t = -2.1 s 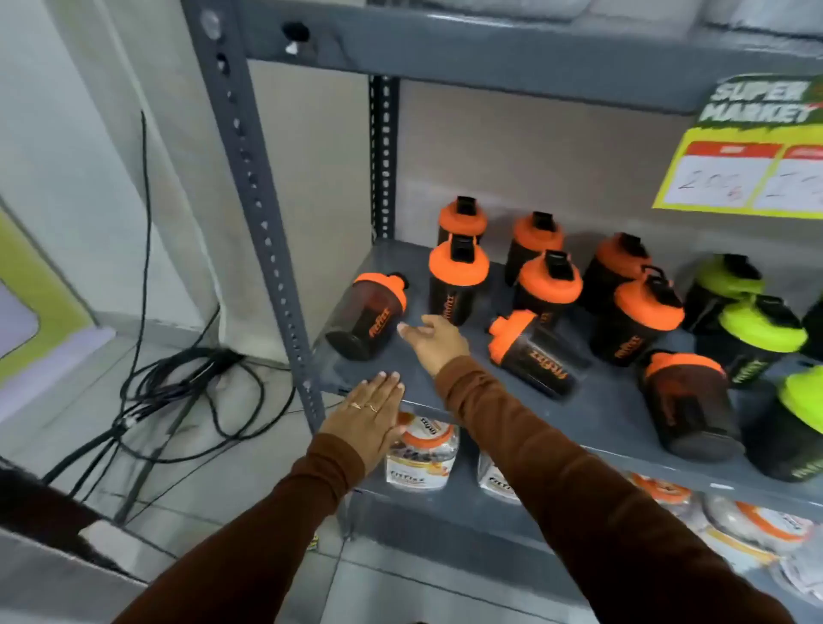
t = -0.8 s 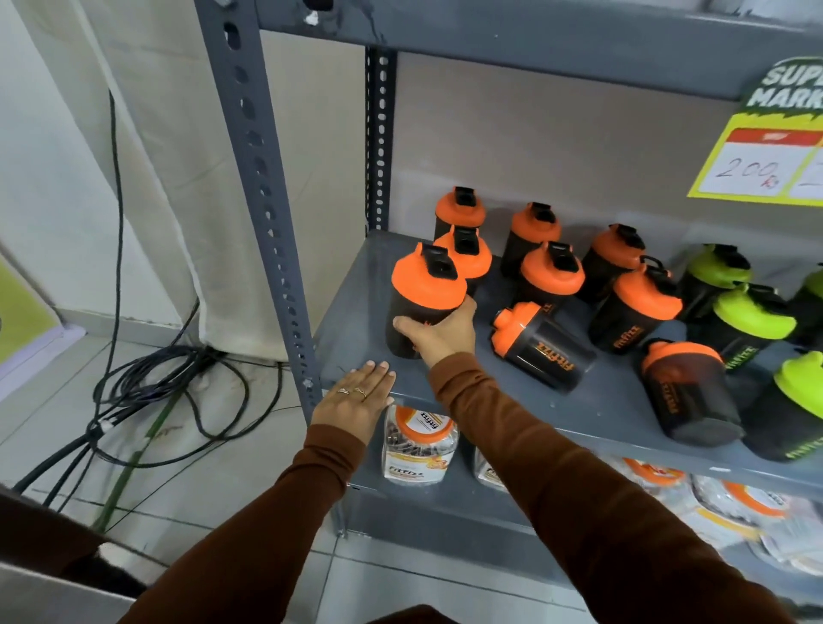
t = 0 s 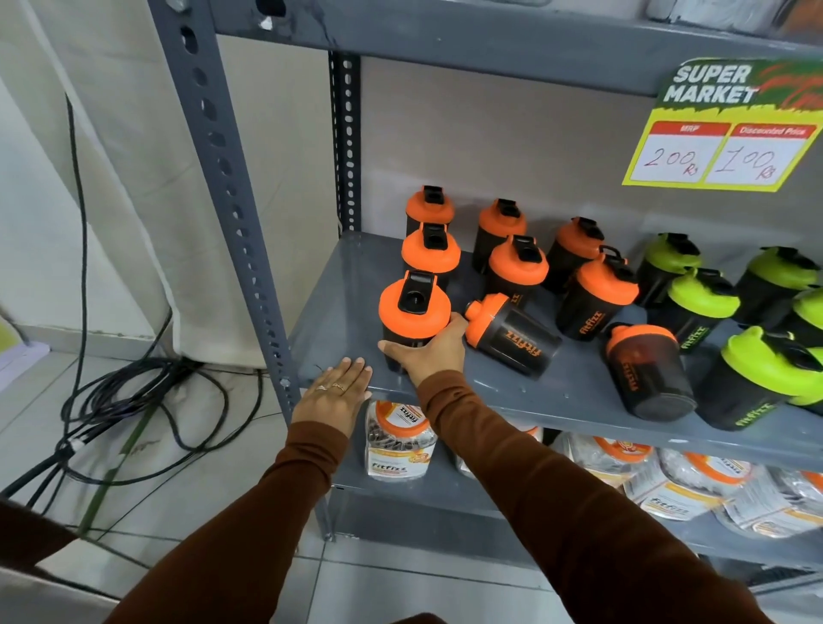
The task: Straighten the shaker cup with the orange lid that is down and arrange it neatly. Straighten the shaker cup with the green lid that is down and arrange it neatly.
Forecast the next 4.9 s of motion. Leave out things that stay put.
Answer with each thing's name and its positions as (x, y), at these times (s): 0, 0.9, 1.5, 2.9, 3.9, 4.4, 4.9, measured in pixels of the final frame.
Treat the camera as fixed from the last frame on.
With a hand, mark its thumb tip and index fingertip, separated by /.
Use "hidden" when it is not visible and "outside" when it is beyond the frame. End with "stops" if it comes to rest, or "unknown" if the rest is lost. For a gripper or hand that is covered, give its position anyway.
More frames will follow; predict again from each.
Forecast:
orange-lid shaker cup: (413, 322) (390, 325) stops
orange-lid shaker cup: (648, 371) (648, 371) (648, 371) (645, 353) (633, 354) stops
left hand: (344, 415)/(357, 378) (396, 390)/(377, 350) (397, 388)/(376, 350) (589, 435)/(561, 414) (597, 410)/(558, 412) (656, 471)/(626, 441) (809, 469)/(775, 437)
right hand: (383, 342)/(438, 313) (516, 355)/(533, 313) (494, 355)/(547, 335) (616, 377)/(674, 324) (609, 391)/(646, 344) (706, 413)/(708, 417) outside

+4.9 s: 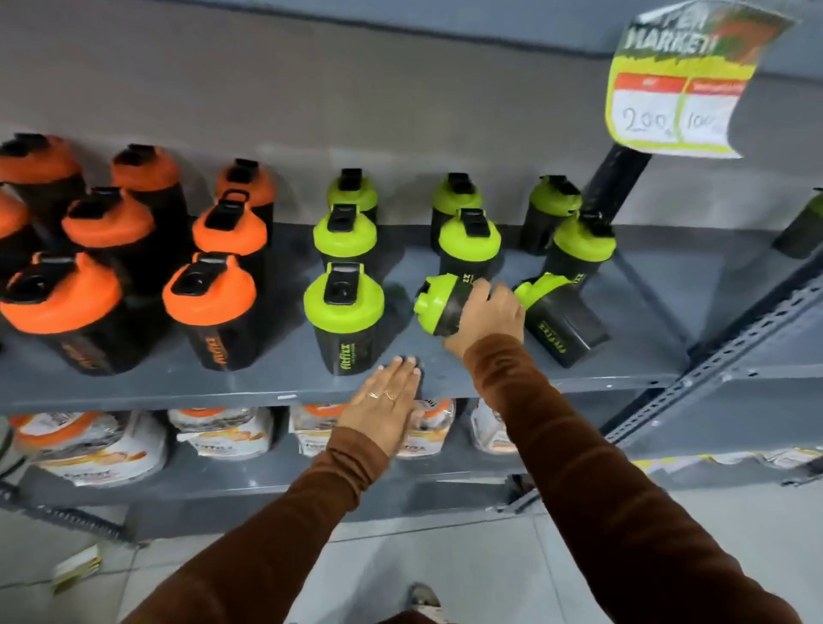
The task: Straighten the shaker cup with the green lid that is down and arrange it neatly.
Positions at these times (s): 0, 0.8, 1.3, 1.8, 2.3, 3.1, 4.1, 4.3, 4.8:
green-lid shaker cup: (457, 306) (478, 308) (473, 312) (473, 312) (473, 312) (473, 310) (477, 314) stops
green-lid shaker cup: (562, 319) (562, 319) (569, 310) (544, 308) (604, 309) (600, 310) (606, 315) (609, 316) (614, 315)
left hand: (416, 398)/(405, 370) (424, 372)/(396, 380) (441, 375)/(406, 385) (442, 375)/(404, 383) (445, 375)/(404, 382) (502, 352)/(452, 317) (495, 368)/(455, 332) stops
right hand: (449, 338)/(481, 285) (448, 340)/(498, 310) (529, 338)/(534, 301) (542, 342)/(572, 288) (572, 333)/(621, 304) (568, 348)/(619, 322) (572, 355)/(616, 332) (577, 356)/(615, 337) (580, 356)/(615, 336)

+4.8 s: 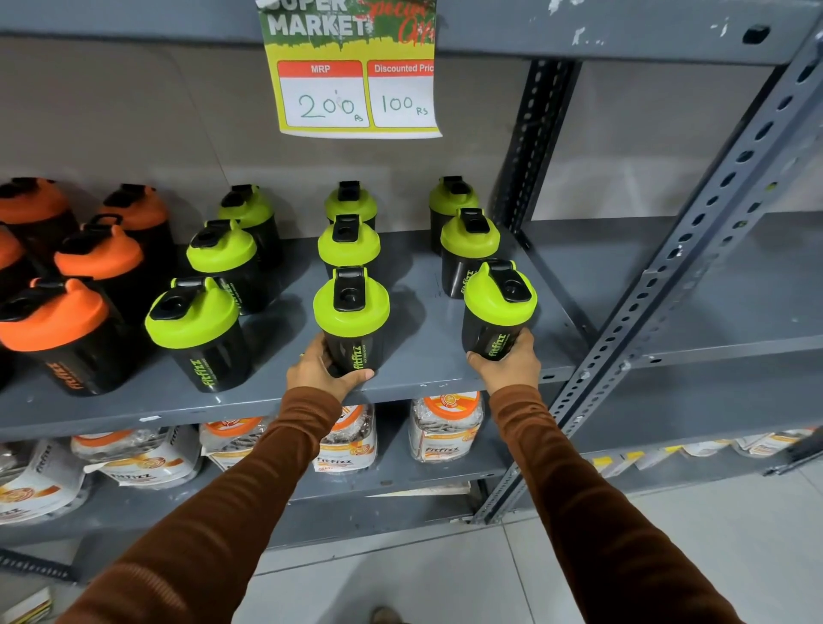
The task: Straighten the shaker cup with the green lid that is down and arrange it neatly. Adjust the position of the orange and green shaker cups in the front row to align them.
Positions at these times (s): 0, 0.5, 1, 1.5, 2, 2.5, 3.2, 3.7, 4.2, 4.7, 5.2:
orange-lid shaker cup: (68, 337) (68, 337) (68, 337) (68, 337) (68, 337) (68, 337) (87, 339) (83, 344) (78, 344) stops
green-lid shaker cup: (199, 335) (199, 335) (199, 335) (199, 335) (199, 335) (216, 330) stops
left hand: (378, 371)/(340, 342) (377, 373)/(341, 343) (374, 374)/(341, 344) (377, 378)/(341, 339) (244, 399)/(238, 376) (95, 391)/(25, 357) (117, 392)/(83, 349) (109, 407)/(84, 365) (104, 406)/(89, 368) (107, 405)/(90, 367) (106, 410)/(87, 358)
right hand: (468, 354)/(506, 332) (468, 354)/(508, 332) (466, 354)/(508, 333) (456, 372)/(510, 346) (277, 406)/(281, 387) (181, 386)/(257, 332) (183, 383)/(240, 348) (178, 386)/(243, 349) (175, 386)/(245, 348) (179, 387)/(247, 348) (195, 396)/(256, 345)

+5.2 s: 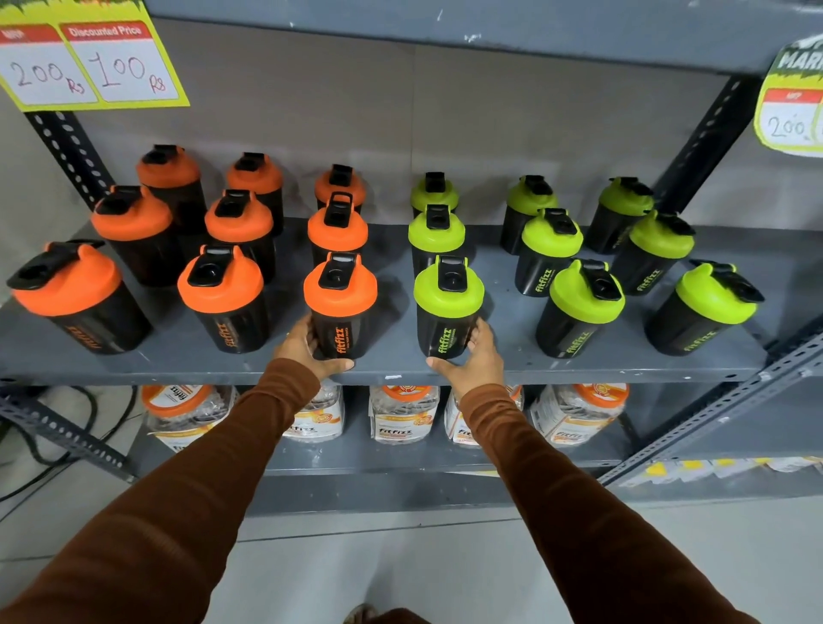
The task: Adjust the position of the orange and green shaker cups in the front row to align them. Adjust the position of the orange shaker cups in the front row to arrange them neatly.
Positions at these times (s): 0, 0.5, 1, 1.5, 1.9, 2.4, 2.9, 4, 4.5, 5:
orange-lid shaker cup: (81, 299) (81, 299) (81, 299) (81, 299) (81, 299) (81, 299) (92, 300) (96, 305) stops
left hand: (355, 367)/(325, 320) (358, 358)/(326, 326) (356, 360)/(324, 329) (356, 359)/(324, 327) (350, 368)/(309, 327) (153, 355)/(126, 355) (131, 357)/(76, 306) (124, 355)/(95, 325) (137, 360)/(100, 321) (136, 360)/(103, 325)
right hand: (427, 362)/(470, 322) (425, 356)/(463, 329) (418, 352)/(460, 331) (420, 353)/(460, 332) (419, 367)/(464, 341) (223, 364)/(258, 333) (206, 349)/(279, 309) (206, 352)/(261, 328) (207, 356)/(261, 330) (209, 359)/(261, 335)

